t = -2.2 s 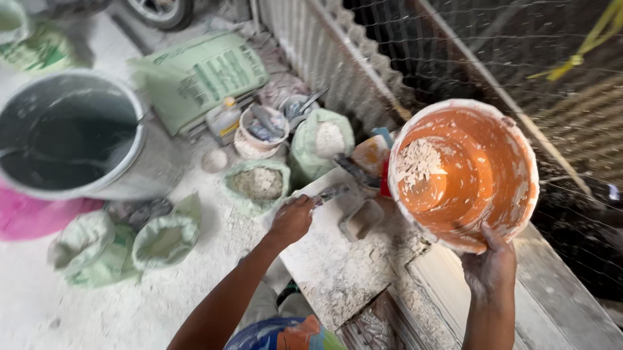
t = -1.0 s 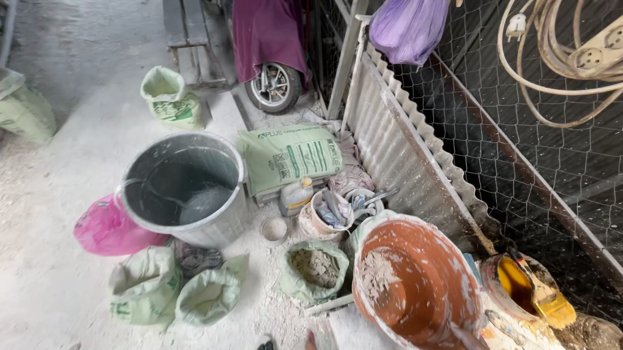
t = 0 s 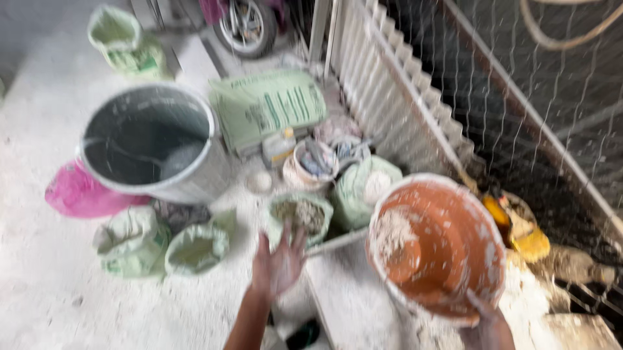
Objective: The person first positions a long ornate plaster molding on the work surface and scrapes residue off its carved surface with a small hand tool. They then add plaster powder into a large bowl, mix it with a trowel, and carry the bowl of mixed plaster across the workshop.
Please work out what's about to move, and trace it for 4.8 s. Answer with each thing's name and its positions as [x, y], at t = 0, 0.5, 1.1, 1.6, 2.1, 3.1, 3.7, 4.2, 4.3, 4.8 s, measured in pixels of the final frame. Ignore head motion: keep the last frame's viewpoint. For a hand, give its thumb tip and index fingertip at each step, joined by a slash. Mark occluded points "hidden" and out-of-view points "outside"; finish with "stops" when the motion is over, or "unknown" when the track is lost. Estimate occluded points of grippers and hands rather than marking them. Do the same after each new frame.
orange plaster-stained bucket: [436, 249] [459, 268] [458, 265] [445, 260] [429, 255] [321, 196] [320, 209] [340, 208] [339, 209] [386, 236]
left hand: [260, 234]/[291, 224] [349, 230]/[331, 210] [344, 333]/[349, 304] [288, 332]/[300, 322] [298, 260]/[288, 241] [293, 161]/[294, 171] [368, 197]/[374, 153] [298, 164]/[293, 160] [283, 163]/[306, 171] [318, 170]/[351, 183]
right hand: [471, 289]/[461, 279] [495, 325]/[483, 314] [490, 316]/[485, 298] [481, 309]/[479, 293] [470, 304]/[464, 289] [370, 214]/[354, 198] [381, 215]/[372, 194] [418, 216]/[401, 196] [420, 216]/[403, 202] [436, 275]/[421, 261]

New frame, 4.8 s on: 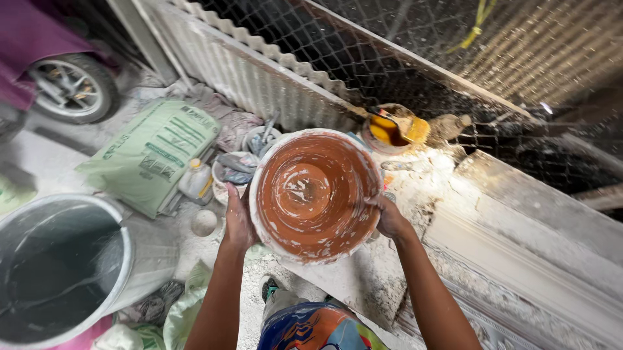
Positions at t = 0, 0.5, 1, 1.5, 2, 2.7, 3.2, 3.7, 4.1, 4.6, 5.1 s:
orange plaster-stained bucket: [316, 196] [480, 196] [477, 225] [467, 224] [463, 200] [306, 226] [307, 227] [303, 228] [301, 232] [297, 229] [297, 227]
yellow-bristled paintbrush: [408, 125] [408, 125] [403, 137] [396, 131] [381, 111] [304, 232] [307, 257] [310, 218] [306, 214] [317, 218] [326, 242]
left hand: [227, 186]/[262, 176] [340, 127]/[350, 143] [400, 128]/[394, 134] [393, 138]/[391, 126] [373, 115]/[363, 98] [315, 227]/[312, 214] [323, 250]/[317, 241] [316, 231]/[306, 232] [326, 215]/[323, 209] [317, 233]/[316, 219] [314, 242]/[317, 228]
right hand: [368, 197]/[354, 194] [499, 240]/[490, 223] [500, 265]/[489, 253] [492, 261]/[483, 250] [485, 238]/[473, 228] [347, 261]/[350, 224] [346, 263]/[347, 228] [329, 197]/[332, 188] [314, 199]/[315, 185] [303, 194]/[305, 185] [308, 189]/[310, 182]

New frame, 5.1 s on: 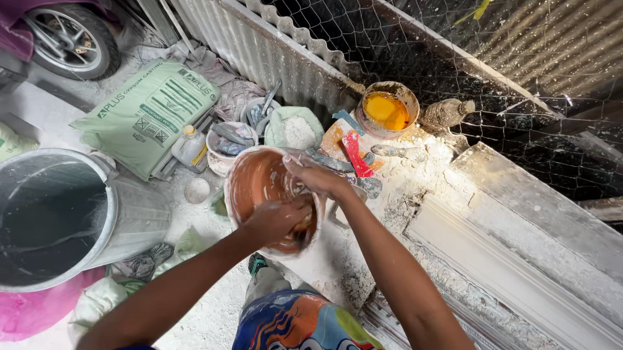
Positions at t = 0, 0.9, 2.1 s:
orange plaster-stained bucket: [274, 201] [275, 220] outside
yellow-bristled paintbrush: [300, 220] [276, 214] [413, 121]
left hand: [291, 219]/[296, 205] [288, 211]/[286, 209] [413, 170]/[410, 148]
right hand: [287, 163]/[295, 157] [280, 191]/[275, 171] outside

